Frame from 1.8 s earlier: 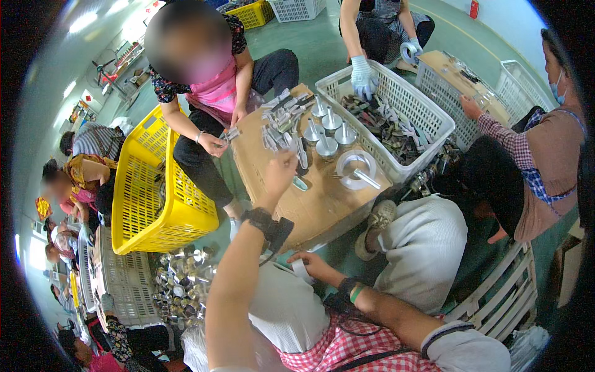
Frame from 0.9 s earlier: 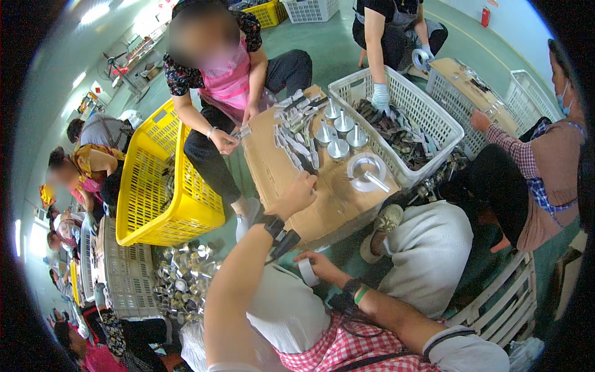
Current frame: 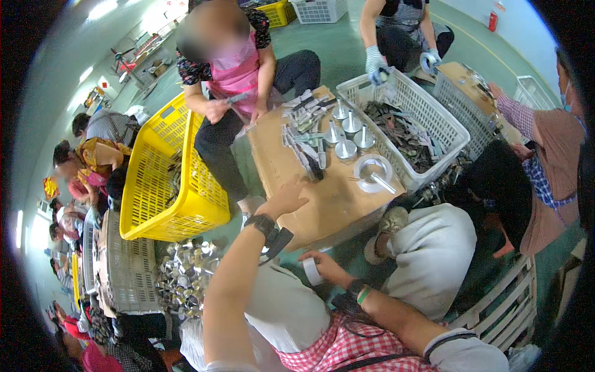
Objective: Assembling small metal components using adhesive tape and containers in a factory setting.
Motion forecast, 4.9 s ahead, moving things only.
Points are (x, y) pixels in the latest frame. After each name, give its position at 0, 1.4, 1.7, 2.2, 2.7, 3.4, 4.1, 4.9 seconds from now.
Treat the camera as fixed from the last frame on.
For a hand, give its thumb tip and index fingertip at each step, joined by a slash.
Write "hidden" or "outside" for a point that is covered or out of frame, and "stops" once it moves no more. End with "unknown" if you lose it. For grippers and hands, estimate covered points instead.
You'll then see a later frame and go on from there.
left hand: (307, 202)/(309, 185) (299, 241)/(289, 211) stops

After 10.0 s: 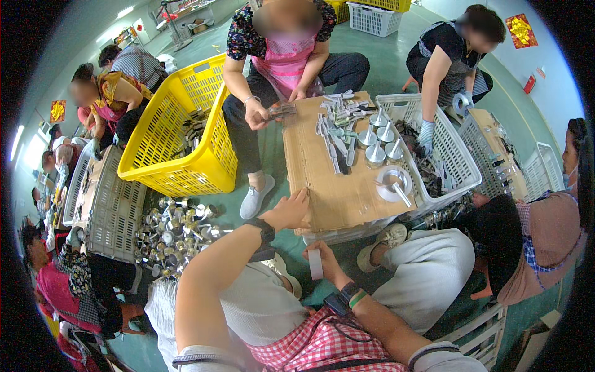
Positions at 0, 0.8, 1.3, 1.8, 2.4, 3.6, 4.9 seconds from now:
roll of adhesive tape: (315, 264) (319, 268) (320, 268) (320, 270) (318, 268) (307, 266) (303, 264)
left hand: (306, 227)/(305, 196) (304, 220)/(307, 199) (306, 216)/(307, 198) (304, 216)/(305, 198) (305, 215)/(306, 198) (304, 228)/(308, 212) (303, 230)/(308, 222)
right hand: (306, 254)/(311, 251) (310, 266)/(314, 256) (309, 266)/(311, 253) (310, 271)/(311, 258) (309, 264)/(310, 256) (303, 258)/(301, 252) (303, 260)/(298, 253)

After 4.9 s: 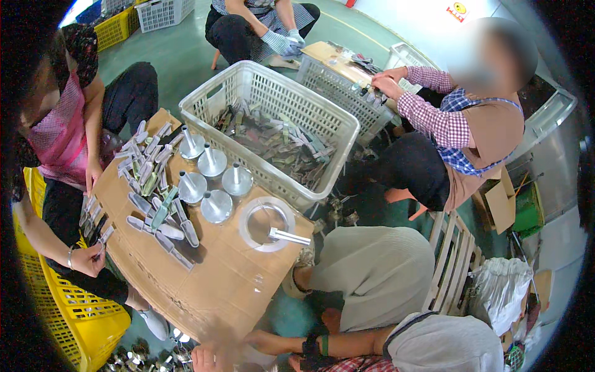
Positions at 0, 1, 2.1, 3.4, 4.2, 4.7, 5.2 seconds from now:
roll of adhesive tape: (256, 354) (258, 355) (258, 354) (259, 354) (270, 349) stops
right hand: (252, 351)/(242, 350) (249, 356)/(243, 350) (249, 354)/(240, 347) (252, 348)/(239, 345) (256, 352)/(253, 347) (259, 352)/(253, 345) (255, 350)/(248, 342)

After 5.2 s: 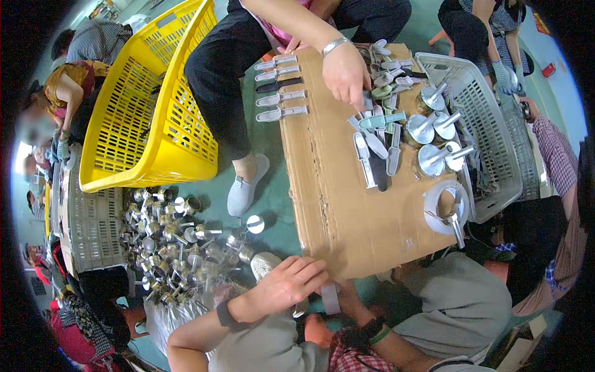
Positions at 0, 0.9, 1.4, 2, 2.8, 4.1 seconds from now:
left hand: (310, 288)/(324, 274) (311, 289)/(323, 274) (310, 287)/(323, 272) (310, 287)/(324, 273) (310, 288)/(325, 273) (300, 139)/(303, 131)

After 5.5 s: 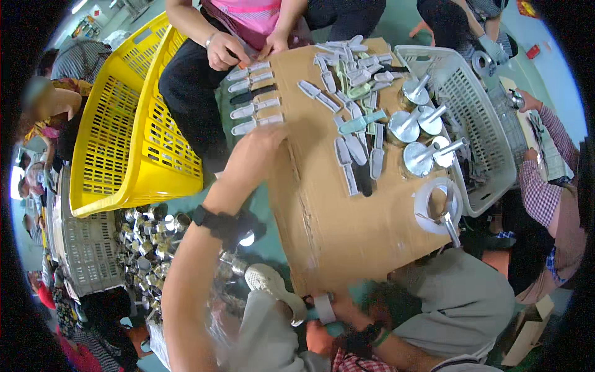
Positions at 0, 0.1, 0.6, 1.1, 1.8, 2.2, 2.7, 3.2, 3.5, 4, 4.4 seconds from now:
left hand: (275, 146)/(281, 139) (275, 172)/(284, 159) (299, 296)/(305, 271) stops

